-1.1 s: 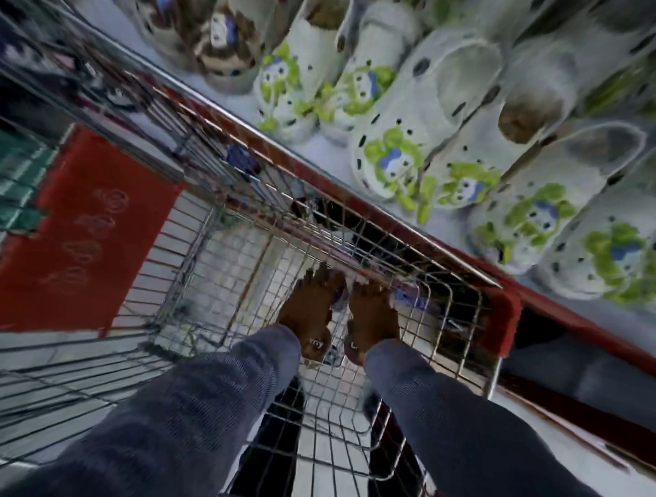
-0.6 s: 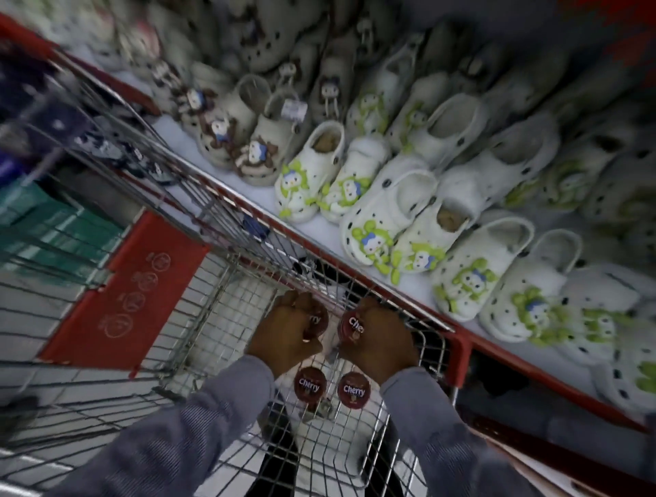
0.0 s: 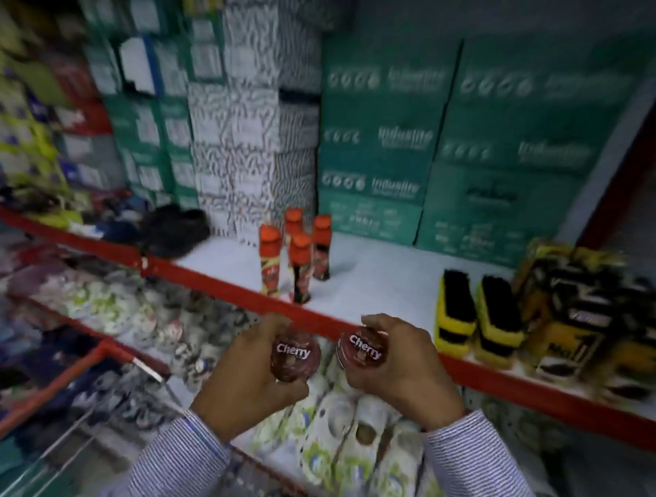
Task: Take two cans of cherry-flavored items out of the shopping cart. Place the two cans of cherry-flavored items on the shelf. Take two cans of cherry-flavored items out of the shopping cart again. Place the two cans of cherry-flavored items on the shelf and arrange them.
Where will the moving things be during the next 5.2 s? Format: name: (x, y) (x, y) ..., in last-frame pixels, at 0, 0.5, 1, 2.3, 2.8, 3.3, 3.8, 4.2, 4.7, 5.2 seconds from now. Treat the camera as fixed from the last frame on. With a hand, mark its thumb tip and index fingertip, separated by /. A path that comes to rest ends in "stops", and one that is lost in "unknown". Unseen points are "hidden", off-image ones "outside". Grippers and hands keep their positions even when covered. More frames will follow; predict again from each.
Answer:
round red Cherry polish tin: (293, 355) (356, 277) (358, 279) hidden hidden (355, 284) (355, 284) (359, 278) stops
round red Cherry polish tin: (363, 348) (394, 281) hidden hidden hidden (399, 293) (399, 293) (397, 284) stops
round red Cherry polish tin: hidden hidden hidden hidden outside (316, 346) (357, 301) stops
round red Cherry polish tin: hidden hidden hidden hidden outside (374, 350) (395, 312) stops
left hand: (308, 392)/(297, 333) (365, 292)/(353, 263) (360, 290)/(362, 256) outside outside (325, 380)/(324, 319) (373, 311)/(355, 277) (373, 280)/(360, 280) (377, 277)/(366, 282) (368, 305)/(355, 291)
right hand: (344, 379)/(358, 323) (379, 290)/(404, 268) (388, 293)/(407, 258) outside outside (360, 379)/(373, 333) (384, 311)/(392, 290) (392, 287)/(398, 285) (390, 281)/(391, 288) (387, 310)/(396, 297)

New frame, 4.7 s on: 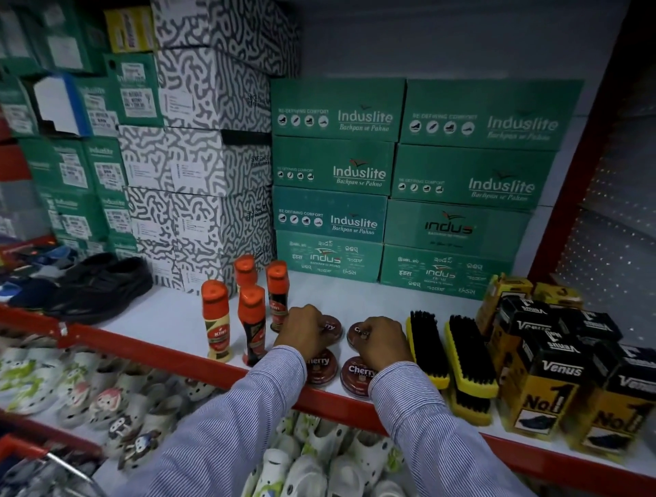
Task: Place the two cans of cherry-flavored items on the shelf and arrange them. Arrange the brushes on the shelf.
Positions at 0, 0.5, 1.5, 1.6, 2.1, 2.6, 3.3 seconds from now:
left hand: (340, 330)/(328, 336) (331, 367)/(317, 350) (318, 381)/(321, 351) (318, 381)/(321, 350) (332, 365)/(338, 336) (447, 380)/(448, 347) (441, 381)/(443, 351)
right hand: (355, 333)/(357, 339) (353, 371)/(362, 353) (344, 377)/(346, 365) (344, 378)/(346, 365) (374, 359)/(370, 346) (472, 377)/(464, 341) (491, 385)/(465, 345)

